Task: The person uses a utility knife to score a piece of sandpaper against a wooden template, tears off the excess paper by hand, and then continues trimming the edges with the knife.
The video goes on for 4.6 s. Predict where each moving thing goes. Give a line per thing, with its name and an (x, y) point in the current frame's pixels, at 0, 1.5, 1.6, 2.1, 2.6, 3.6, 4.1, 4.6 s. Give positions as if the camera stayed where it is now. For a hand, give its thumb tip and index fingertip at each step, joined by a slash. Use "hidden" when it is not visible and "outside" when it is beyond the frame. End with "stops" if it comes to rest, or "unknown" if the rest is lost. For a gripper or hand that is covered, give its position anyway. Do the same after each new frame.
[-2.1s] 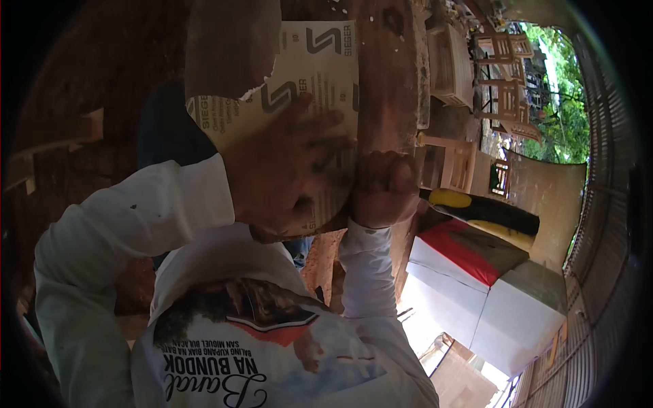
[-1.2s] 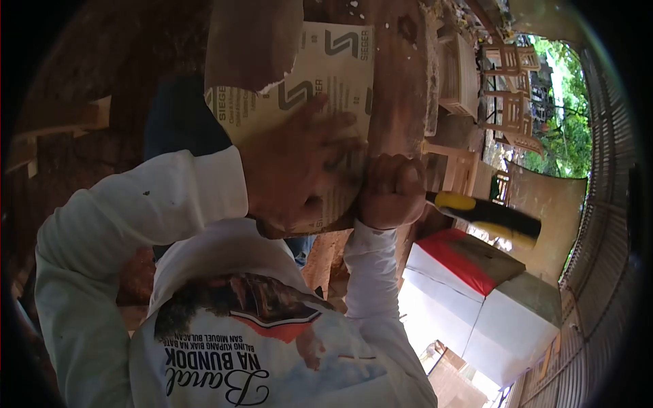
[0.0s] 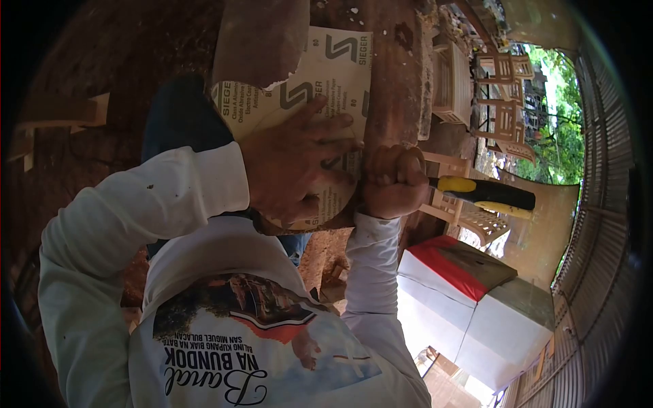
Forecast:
yellow and black handled cutting tool: (456, 186) (451, 185) (449, 187) (446, 186) (447, 175) (400, 131) (421, 138) (408, 142)
left hand: (308, 199)/(347, 185) (309, 200)/(352, 186) (309, 197)/(352, 184) (308, 198)/(350, 183) (310, 201)/(353, 186) (313, 196)/(340, 172) stops
right hand: (415, 161)/(402, 179) (395, 153)/(393, 174) (390, 154)/(390, 174) (381, 155)/(379, 164) (383, 152)/(387, 152) (371, 169)/(369, 170) (395, 172)/(393, 175) (374, 178)/(373, 174)

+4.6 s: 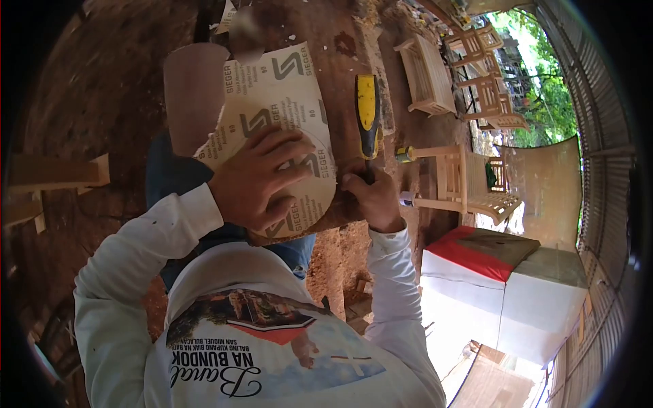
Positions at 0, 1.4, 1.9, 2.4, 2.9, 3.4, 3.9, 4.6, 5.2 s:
yellow and black handled cutting tool: (368, 138) (369, 129) (380, 120) (367, 121) (346, 121) (381, 110) (419, 136) (415, 129) (410, 128)
right hand: (346, 178)/(346, 175) (341, 166)/(339, 170) (360, 153)/(359, 159) (342, 158)/(343, 160) (337, 159)/(340, 161) (365, 135)/(372, 149) (383, 142)/(390, 151) (387, 123)/(372, 148) (383, 122)/(368, 145)

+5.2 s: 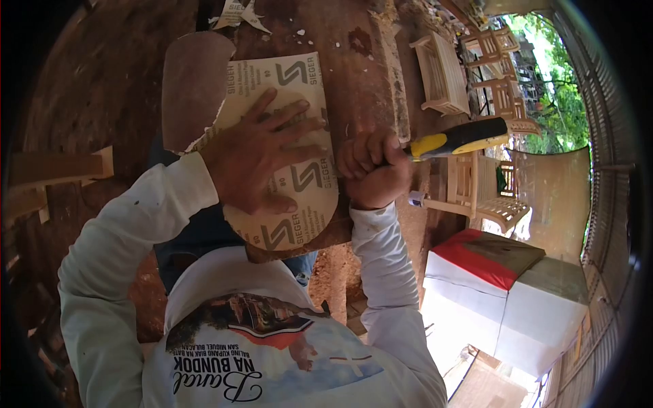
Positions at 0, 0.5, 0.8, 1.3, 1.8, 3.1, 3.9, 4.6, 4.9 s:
yellow and black handled cutting tool: (428, 147) (425, 147) (423, 147) (422, 151) (421, 158) (414, 144) (423, 138) (418, 141) (417, 139)
left hand: (288, 202)/(320, 152) (289, 202)/(320, 153) (288, 200)/(320, 153) (288, 201)/(319, 148) (294, 196)/(313, 126) stops
right hand: (398, 138)/(380, 162) (388, 138)/(373, 158) (386, 138)/(372, 158) (380, 139)/(370, 162) (374, 137)/(367, 159) (363, 135)/(362, 156) (375, 133)/(372, 155) (358, 132)/(361, 157) (359, 134)/(358, 155)

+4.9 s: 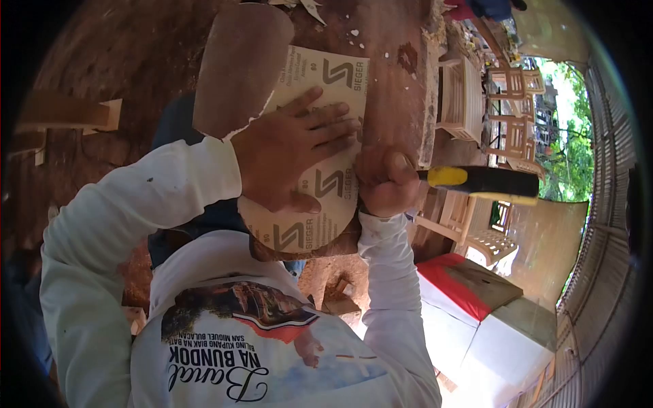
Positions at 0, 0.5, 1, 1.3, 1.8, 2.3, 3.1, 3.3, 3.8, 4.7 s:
yellow and black handled cutting tool: (449, 176) (444, 165) (444, 182) (446, 164) (481, 219) (481, 208) (472, 188) (473, 185) (464, 185) (454, 181)
curled sandpaper sheet with printed backing: (302, 142) (302, 141) (305, 141) (303, 140) (302, 137) (299, 141) (327, 138) (328, 132) (321, 129) (320, 126)
left hand: (312, 203)/(351, 137) (313, 201)/(351, 137) (314, 202)/(351, 137) (312, 201)/(350, 138) (319, 252)/(347, 203) (265, 267)/(311, 241) (239, 181)/(284, 184) (291, 249)/(332, 201) (320, 240)/(343, 200) (324, 240)/(345, 197)
right hand: (396, 157)/(387, 176) (395, 151)/(384, 168) (396, 156)/(385, 163) (399, 153)/(393, 172) (453, 196)/(438, 210) (455, 190)/(435, 199) (443, 172)/(422, 182) (444, 169)/(426, 180) (429, 169)/(414, 181) (417, 160)/(403, 173)

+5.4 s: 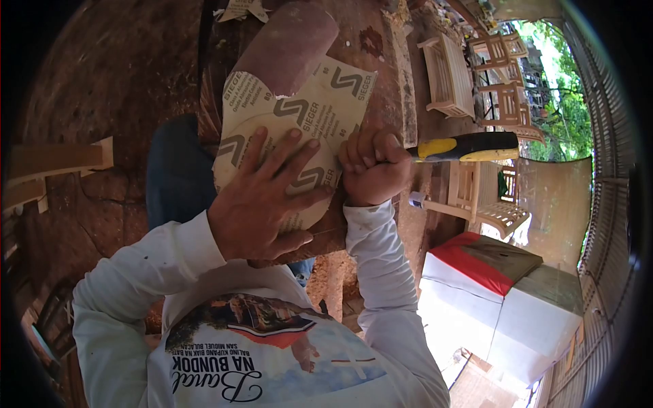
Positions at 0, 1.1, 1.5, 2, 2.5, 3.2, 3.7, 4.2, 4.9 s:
yellow and black handled cutting tool: (435, 149) (426, 164) (425, 153) (417, 126) (437, 134) (434, 142) (432, 138) (412, 132) (428, 133)
right hand: (388, 140)/(382, 157) (369, 140)/(366, 156) (370, 138)/(366, 151) (364, 123)/(361, 146) (385, 127)/(383, 151) (389, 131)/(382, 153) (384, 132)/(379, 149) (358, 125)/(355, 141) (392, 126)/(385, 150)

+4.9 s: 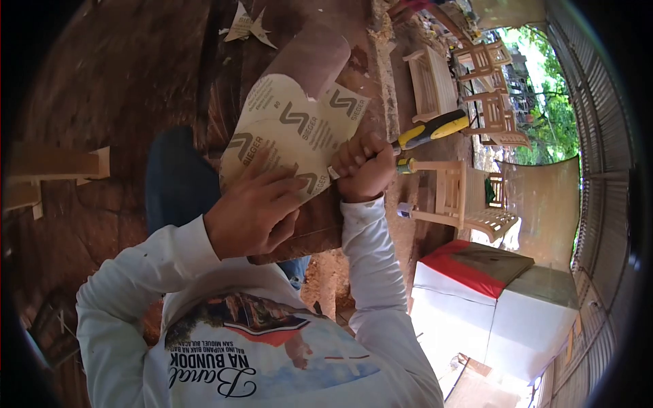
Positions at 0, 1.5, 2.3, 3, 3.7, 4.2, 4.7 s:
yellow and black handled cutting tool: (408, 139) (412, 159) (403, 153) (402, 143) (419, 141) (410, 141) (410, 144)
left hand: (289, 212)/(300, 202) (286, 227)/(282, 208) (281, 220)/(283, 203) (279, 208)/(292, 190) (275, 213)/(296, 186) (275, 209)/(294, 187) (279, 212)/(291, 194)
right hand: (376, 134)/(371, 156) (374, 148)/(366, 164) (354, 144)/(356, 156) (351, 139)/(354, 141) (375, 135)/(373, 151) (369, 135)/(363, 151) (364, 136)/(362, 153)

